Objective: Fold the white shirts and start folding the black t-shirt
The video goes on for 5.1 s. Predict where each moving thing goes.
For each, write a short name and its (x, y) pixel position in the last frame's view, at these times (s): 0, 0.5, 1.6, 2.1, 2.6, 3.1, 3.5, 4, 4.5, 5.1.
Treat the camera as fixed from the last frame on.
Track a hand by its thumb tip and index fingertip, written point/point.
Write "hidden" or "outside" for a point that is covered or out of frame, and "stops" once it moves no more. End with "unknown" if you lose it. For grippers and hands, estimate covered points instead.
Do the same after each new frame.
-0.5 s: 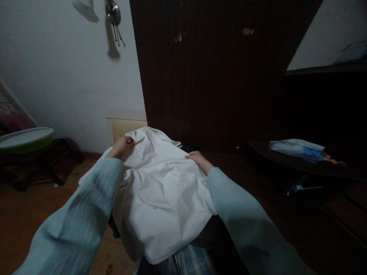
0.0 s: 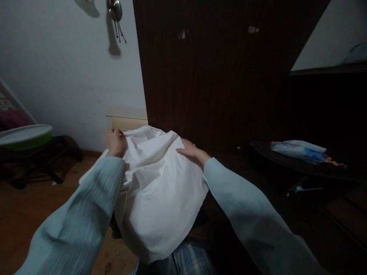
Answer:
white t-shirt: (158, 189) (155, 190) (144, 178) (128, 171) (131, 178) stops
left hand: (122, 136)/(122, 135) (170, 165)/(170, 158) (203, 172)/(201, 166) (166, 162)/(165, 158) (201, 181)/(201, 171) stops
right hand: (175, 151)/(179, 140) (199, 171)/(197, 167) (206, 174)/(205, 171) (207, 173)/(205, 171) (208, 177)/(209, 167) unknown

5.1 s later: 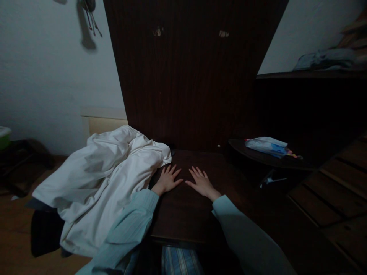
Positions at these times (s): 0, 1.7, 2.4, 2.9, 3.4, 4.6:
white t-shirt: (103, 183) (112, 178) (115, 179) (115, 185) (120, 183) (160, 186)
left hand: (182, 180)/(181, 170) (146, 155)/(147, 150) (81, 134)/(82, 147) (168, 165)/(165, 165) (169, 160)/(169, 162) (175, 164)/(174, 169)

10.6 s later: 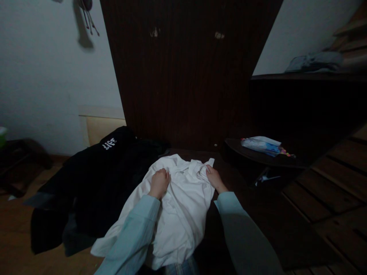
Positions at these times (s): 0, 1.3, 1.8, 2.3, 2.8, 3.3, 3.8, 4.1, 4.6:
white t-shirt: (173, 208) (198, 210) (198, 207) (190, 220) (185, 224) (198, 213) (223, 183) (213, 174) (184, 203)
left hand: (167, 174)/(167, 177) (157, 168)/(152, 169) (144, 157)/(140, 161) (196, 162)/(197, 164) (188, 156)/(189, 162) (164, 165)/(168, 157) (134, 140)/(136, 143) (104, 107)/(112, 112) (142, 136)/(140, 138)
right hand: (205, 170)/(202, 170) (241, 149)/(243, 155) (259, 149)/(257, 151) (194, 147)/(190, 147) (181, 167)/(186, 178) (211, 160)/(211, 163) (264, 151)/(262, 137) (279, 139)/(285, 132) (241, 138)/(241, 141)

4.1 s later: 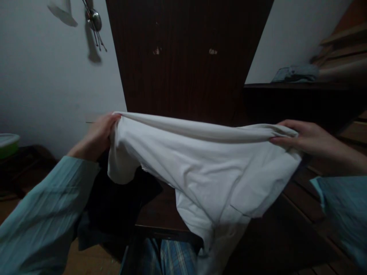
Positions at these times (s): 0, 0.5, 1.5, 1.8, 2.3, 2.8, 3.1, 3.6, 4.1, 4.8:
white t-shirt: (209, 172) (186, 200) (184, 204) (184, 204) (184, 206) (183, 205) (190, 207) (185, 206) (181, 205) (182, 203)
left hand: (118, 117)/(124, 121) (147, 141)/(145, 142) (154, 153)/(151, 149) (181, 171)/(178, 164) (181, 172)/(177, 163) (177, 172)/(173, 162) (173, 171)/(169, 162) (178, 171)/(175, 164) (146, 166)/(141, 165) (157, 149)/(157, 157)
right hand: (266, 141)/(272, 135) (237, 140)/(237, 143) (211, 161)/(215, 152) (192, 171)/(194, 164) (193, 169)/(198, 163) (197, 168)/(198, 163) (224, 169)/(221, 165) (195, 176)/(196, 168) (199, 172)/(199, 165) unknown

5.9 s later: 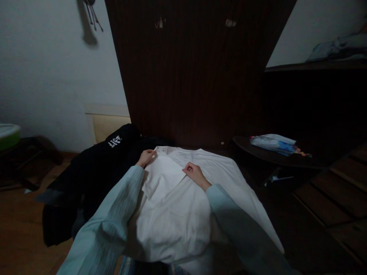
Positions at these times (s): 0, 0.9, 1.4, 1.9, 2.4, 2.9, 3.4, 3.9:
left hand: (157, 151)/(156, 154) (157, 153)/(152, 154) (159, 154)/(153, 154) (156, 163)/(156, 157) (154, 159)/(154, 154) (153, 162)/(155, 154) (174, 167)/(171, 159) (164, 163)/(159, 155)
right hand: (183, 170)/(186, 171) (187, 165)/(187, 166) (188, 165)/(189, 165) (173, 181)/(175, 180) (169, 197)/(167, 199) (167, 200)/(165, 194) (169, 188)/(172, 175) (181, 178)/(180, 169)

